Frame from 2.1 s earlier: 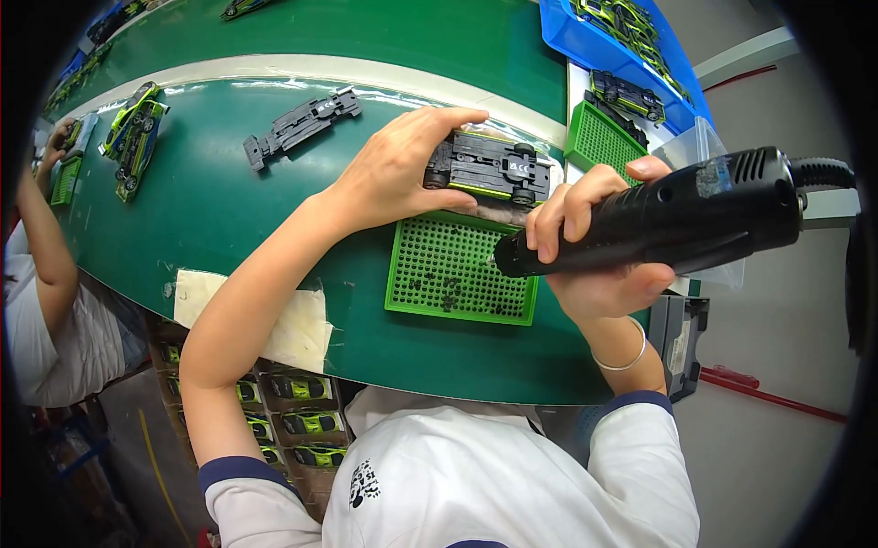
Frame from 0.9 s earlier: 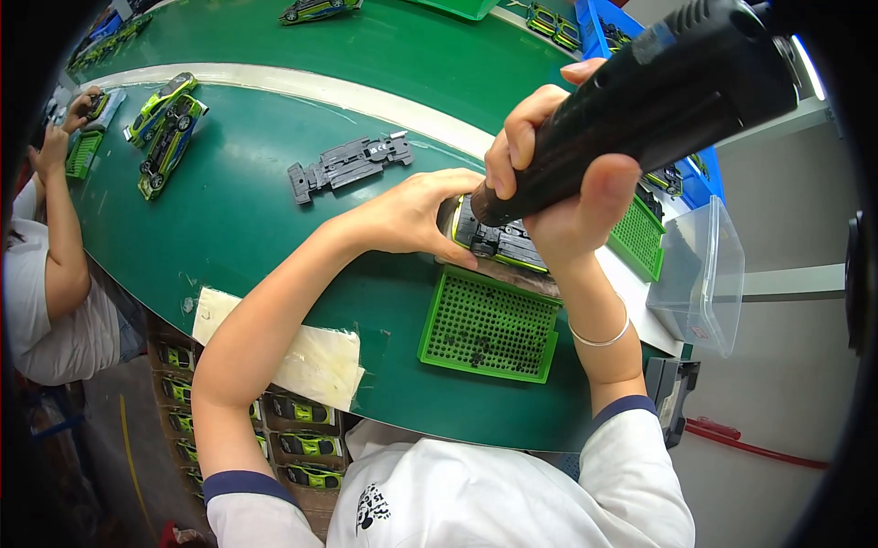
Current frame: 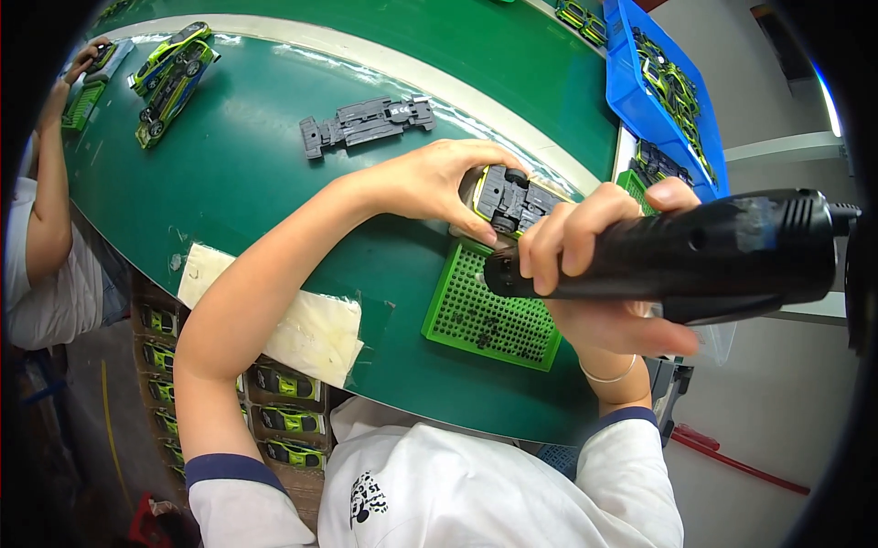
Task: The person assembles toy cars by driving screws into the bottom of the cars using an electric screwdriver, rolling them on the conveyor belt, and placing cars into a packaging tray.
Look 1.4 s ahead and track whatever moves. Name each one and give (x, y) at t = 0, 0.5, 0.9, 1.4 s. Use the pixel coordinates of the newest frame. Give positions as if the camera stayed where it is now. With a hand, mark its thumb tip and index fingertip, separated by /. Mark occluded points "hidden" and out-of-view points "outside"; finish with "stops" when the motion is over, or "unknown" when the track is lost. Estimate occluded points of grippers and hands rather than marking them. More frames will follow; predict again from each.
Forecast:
black electric screwdriver: (665, 255) (646, 241) (741, 293) (757, 251)
lime green and black toy car: (521, 205) (516, 200) (545, 221) (543, 225)
left hand: (490, 242)/(522, 170) (486, 242)/(520, 168) (506, 249)/(558, 217) (504, 243)/(552, 218)
right hand: (698, 393)/(660, 174) (673, 375)/(621, 170) (737, 426)/(770, 227) (753, 290)/(736, 196)

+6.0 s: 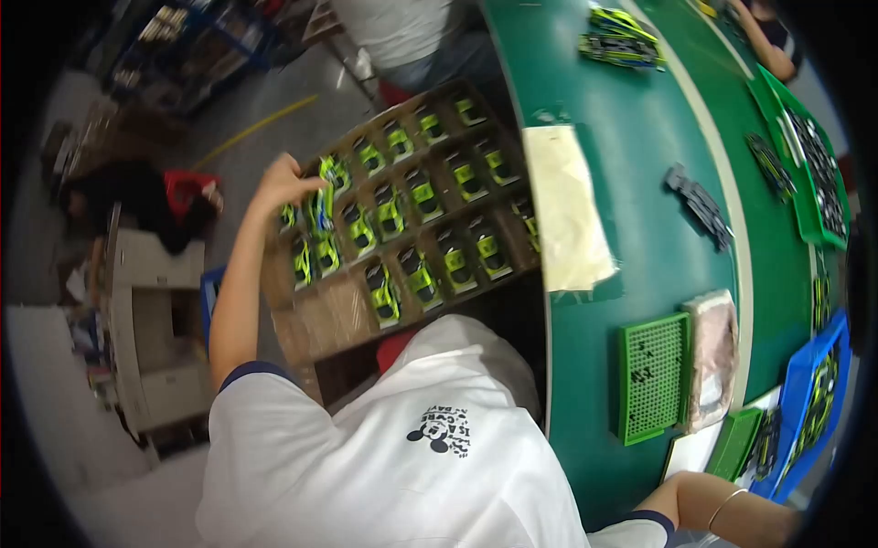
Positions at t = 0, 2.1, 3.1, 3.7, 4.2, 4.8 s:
black electric screwdriver: hidden hidden (766, 468) (768, 440) (768, 440) (833, 367)
lime green and black toy car: hidden (771, 230) (715, 358) (715, 349) (713, 340) (709, 351)
left hand: (320, 185)/(293, 180) (771, 185)/(787, 236) (697, 353)/(724, 350) (691, 358)/(742, 347) (687, 318)/(738, 298) (690, 327)/(730, 311)

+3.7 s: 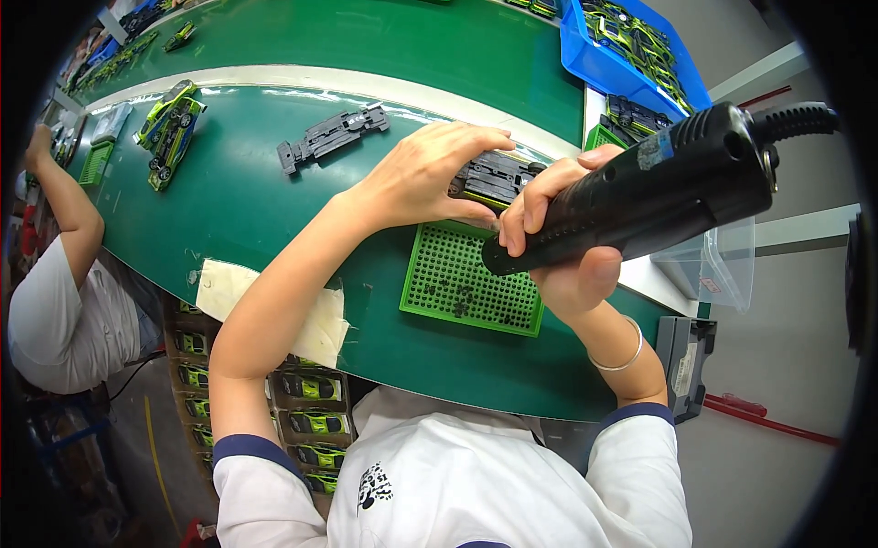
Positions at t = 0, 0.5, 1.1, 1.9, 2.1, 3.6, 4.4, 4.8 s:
black electric screwdriver: (638, 195) (637, 195) (597, 40) (510, 0) (525, 5) (710, 219) (754, 180) (731, 151)
left hand: (489, 216)/(508, 146) (439, 206)/(453, 124) (451, 206)/(464, 138) (444, 212)/(453, 148) (446, 213)/(457, 149) (475, 216)/(500, 192) (547, 110)/(537, 76) (480, 226)/(504, 124)
right hand: (594, 261)/(572, 142) (584, 267)/(564, 142) (709, 91)/outside (480, 42)/(469, 6) (479, 51)/(478, 8) (767, 368)/(747, 140) (775, 229)/(720, 117) (728, 193)/(675, 107)

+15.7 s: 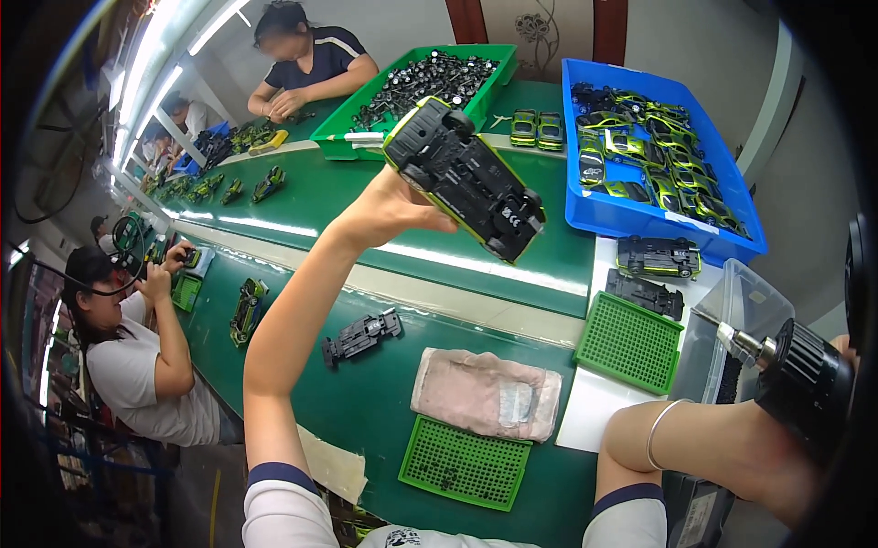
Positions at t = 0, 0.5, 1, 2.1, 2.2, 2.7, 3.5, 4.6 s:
black electric screwdriver: hidden hidden (809, 394) (632, 372) (630, 373) (633, 465) (403, 309) (509, 458)
lime green and black toy car: (464, 178) (307, 234) (473, 274) (482, 382) (481, 381) (477, 390) (471, 384) (482, 380)
left hand: (455, 227)/(464, 156) (303, 247)/(316, 219) (477, 330)/(476, 202) (458, 402)/(454, 348) (458, 403)/(453, 348) (462, 425)/(459, 358) (442, 399)/(442, 347) (452, 448)/(465, 429)

